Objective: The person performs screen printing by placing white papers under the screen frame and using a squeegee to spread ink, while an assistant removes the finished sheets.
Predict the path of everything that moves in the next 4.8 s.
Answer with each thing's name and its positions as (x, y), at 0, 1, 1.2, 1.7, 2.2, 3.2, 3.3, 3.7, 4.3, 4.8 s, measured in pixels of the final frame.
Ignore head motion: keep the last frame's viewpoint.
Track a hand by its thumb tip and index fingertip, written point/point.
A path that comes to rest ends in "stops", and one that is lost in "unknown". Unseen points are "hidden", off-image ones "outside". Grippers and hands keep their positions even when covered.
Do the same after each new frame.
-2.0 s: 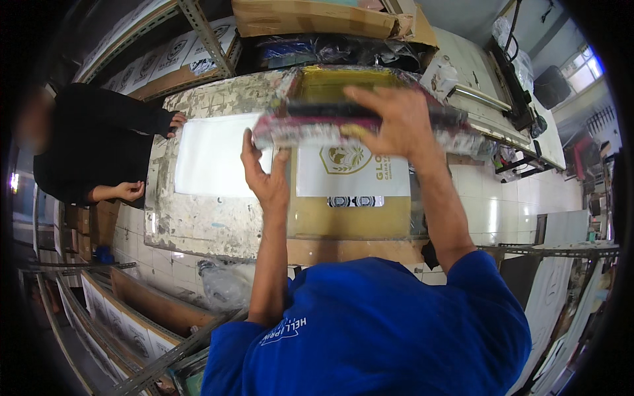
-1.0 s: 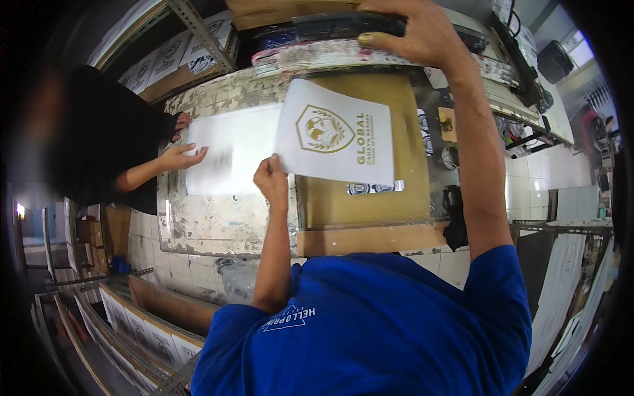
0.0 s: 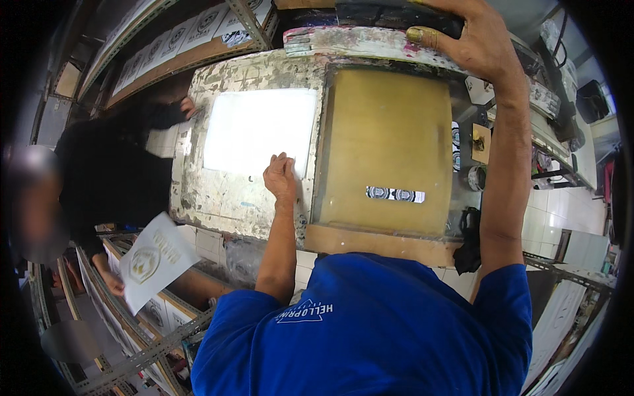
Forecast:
screen printing frame: (401, 45) (429, 54) (428, 55) (426, 55) (420, 61) (401, 127) (401, 126) (400, 127) (400, 132) (405, 124)
black squeegee: (416, 16) (439, 27) (434, 27) (411, 22) (414, 83) (408, 167) (404, 180) (405, 139) (406, 88) (415, 173)
white paper sheet: (261, 133) (373, 136) (391, 131) (398, 144) (399, 146) hidden hidden hidden hidden hidden
left hand: (294, 161)/(290, 158) (390, 165)/(392, 143) (412, 164)/(416, 143) (422, 181)/(427, 161) (414, 178)/(417, 157) (350, 205)/(323, 174) (351, 206)/(325, 178) (351, 209)/(327, 184) (351, 212)/(326, 187) (346, 198)/(318, 174)
right hand: (420, 36)/(423, 8) (415, 32)/(423, 1) (415, 30)/(415, 1) (414, 28)/(415, 2) (412, 28)/(419, 5) (397, 170)/(393, 150) (393, 179)/(388, 158) (400, 150)/(391, 123) (400, 90)/(390, 75) (406, 176)/(395, 155)

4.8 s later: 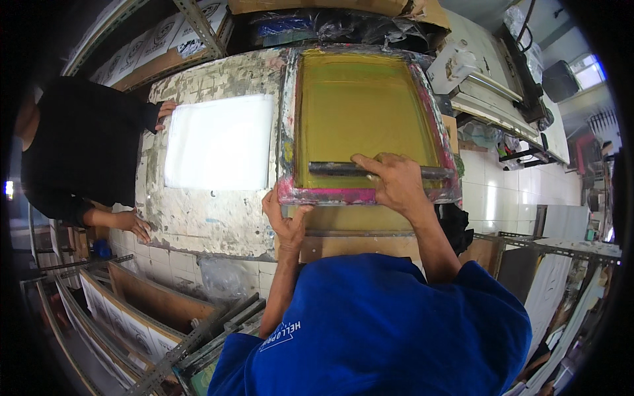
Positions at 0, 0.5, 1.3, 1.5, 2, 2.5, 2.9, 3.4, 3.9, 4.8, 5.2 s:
screen printing frame: (365, 121) (387, 74) (387, 49) (381, 46) (356, 37) (354, 36) (355, 33) (356, 33) (375, 39) (383, 46) (377, 55)
black squeegee: (379, 170) (401, 41) hidden hidden hidden hidden (411, 10) (411, 7) hidden hidden hidden
white paper sheet: hidden (374, 148) (364, 140) (311, 143) (199, 187) (199, 187) (199, 187) hidden hidden hidden hidden
white paper sheet: (220, 144) (220, 144) (220, 144) (220, 144) (220, 144) (219, 142) (219, 144) (220, 144) (333, 143) (357, 145) (360, 142)
left hand: (311, 204)/(278, 183) (287, 152)/(266, 145) (287, 153)/(269, 140) (241, 167)/(221, 158) (195, 186)/(180, 185) (258, 173)/(251, 169) (258, 171)/(252, 168) (254, 154)/(249, 151) (347, 167)/(346, 144) (376, 177)/(380, 153) (375, 161)/(363, 127)
right hand: (370, 174)/(357, 154) (370, 53)/(370, 12) (367, 11)/outside (371, 12)/outside (361, 19)/outside (365, 14)/outside (371, 13)/outside (371, 12)/outside (369, 12)/outside (368, 17)/outside (374, 34)/(376, 8)

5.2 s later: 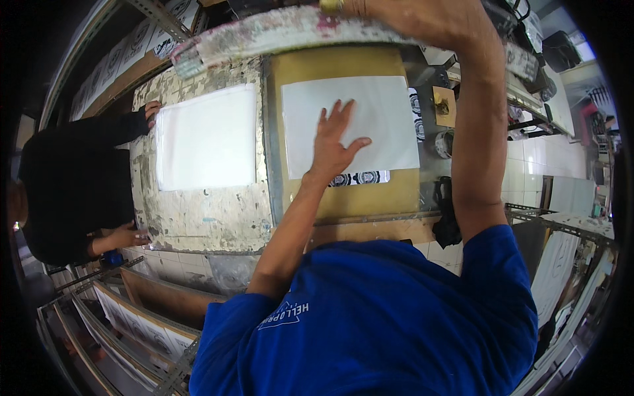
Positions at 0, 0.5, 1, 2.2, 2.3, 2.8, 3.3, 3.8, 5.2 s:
screen printing frame: (347, 32) (346, 103) (348, 102) (352, 102) (353, 97) (347, 15) (343, 14) (313, 12) (335, 9)
black squeegee: hidden (363, 154) (356, 119) (373, 159) (372, 152) (373, 102) (371, 38) outside hidden
white paper sheet: (350, 125) hidden hidden hidden hidden (352, 125) (353, 115) (226, 145) (93, 304)
white paper sheet: (208, 139) (208, 139) (208, 139) (208, 139) (208, 139) (208, 139) (208, 139) hidden (307, 124)
left hand: (368, 144)/(351, 108) (313, 201)/(274, 174) (317, 203)/(284, 181) (302, 186)/(256, 166) (298, 179)/(251, 161) (304, 165)/(285, 164) (292, 137)/(272, 121) (188, 186)/(171, 185) (321, 157)/(318, 137)
right hand: (338, 7)/outside (348, 158)/(340, 136) (356, 130)/(336, 104) (356, 172)/(346, 141) (355, 172)/(347, 136) outside outside outside outside

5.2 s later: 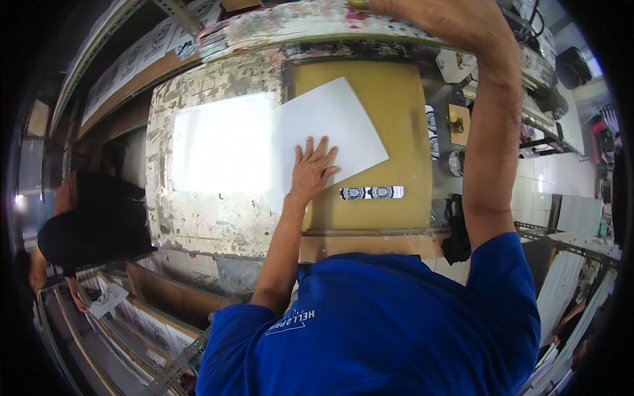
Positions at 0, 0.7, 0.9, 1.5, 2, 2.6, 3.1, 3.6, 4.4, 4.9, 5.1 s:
screen printing frame: (362, 30) (373, 33) (370, 35) (368, 99) (369, 101) (371, 113) (366, 120) (364, 120) (366, 118) (371, 96) (374, 64)
black squeegee: hidden hidden hidden (388, 67) (390, 62) (390, 104) (377, 178) (371, 107) (378, 134) (397, 104) (399, 33)
white paper sheet: (325, 137) (367, 139) (366, 140) (363, 161) (365, 143) (357, 168) stops
left hand: (336, 169)/(335, 150) (384, 176)/(390, 158) (384, 177)/(390, 158) (320, 166)/(257, 126) (389, 209)/(391, 181) (349, 194)/(297, 151) (328, 212)/(294, 187) (327, 216)/(298, 192) (330, 212)/(294, 188) (304, 140)/(260, 114) (300, 138)/(273, 128)
right hand: (362, 2)/outside outside (356, 2)/outside (365, 92)/(363, 37) (366, 79)/(376, 28) (371, 123)/(369, 68) (365, 182)/(356, 160) (368, 117)/(353, 91) (371, 140)/(356, 123) (367, 132)/(374, 79) (356, 54)/(360, 8)

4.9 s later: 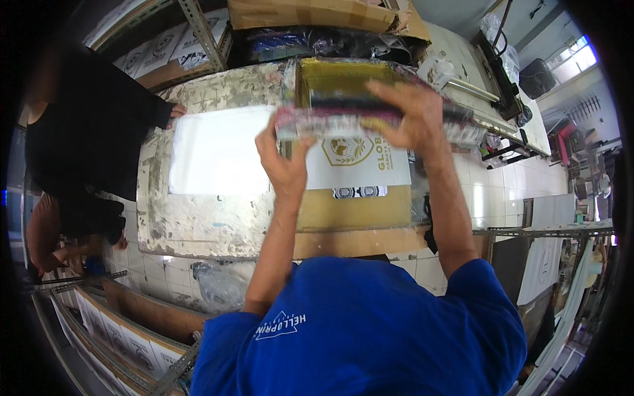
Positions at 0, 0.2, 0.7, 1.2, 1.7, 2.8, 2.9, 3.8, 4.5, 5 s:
screen printing frame: (369, 101) (375, 76) (382, 53) (375, 45) (348, 44) (350, 41) (354, 41) (360, 42) (377, 49) (378, 52)
black squeegee: (388, 105) (392, 56) (391, 28) (392, 16) (361, 12) (372, 12) (376, 13) hidden hidden hidden
white paper sheet: (355, 156) (355, 156) (364, 144) (344, 132) (94, 240) (94, 240) (94, 240) hidden hidden hidden
white paper sheet: (220, 151) (220, 151) (220, 151) (220, 151) (220, 151) (220, 155) (222, 152) (298, 156) (350, 149) (352, 150)
left hand: (312, 136)/(276, 113) (300, 141)/(275, 134) (306, 178)/(292, 174) (268, 165)/(251, 157) (192, 196)/(174, 202) (260, 178)/(253, 174) (261, 176)/(255, 173) (309, 177)/(303, 162) (367, 171)/(368, 151) (369, 175)/(370, 155)
right hand: (366, 126)/(372, 87) (364, 68)/(368, 38) (358, 35)/(364, 8) (366, 24)/(367, 4) (371, 26)/outside (365, 24)/(367, 5) (366, 24)/(369, 5) (360, 23)/(370, 5) (361, 18)/(362, 8) (362, 22)/(369, 6)

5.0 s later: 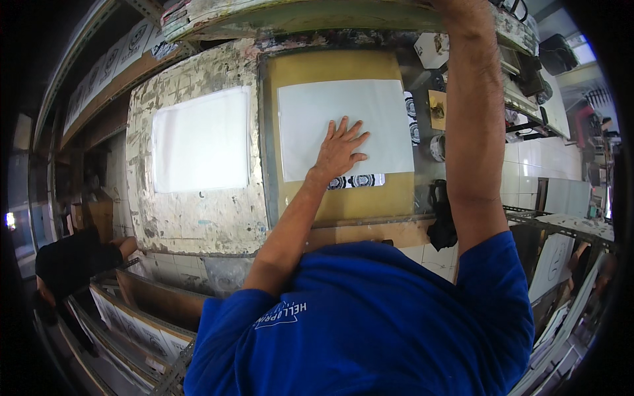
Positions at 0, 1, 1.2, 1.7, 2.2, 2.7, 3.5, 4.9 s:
screen printing frame: (342, 12) (340, 109) (341, 109) (340, 109) (340, 109) (341, 103) (333, 16) (301, 11)
black squeegee: hidden (354, 162) (353, 167) (345, 81) (343, 72) (363, 164) outside outside
white paper sheet: (345, 129) hidden hidden hidden hidden hidden (344, 129) (197, 157)
left hand: (365, 157)/(367, 134) (304, 206)/(274, 179) (304, 204)/(277, 182) (303, 209)/(278, 186) (307, 209)/(277, 187) (297, 197)/(259, 176) (302, 165)/(275, 154) (173, 195)/(152, 207)
right hand: outside (340, 163)/(332, 147) (347, 174)/(332, 150) (346, 92)/(327, 67) (337, 76)/(324, 63) (351, 173)/(337, 149) outside outside

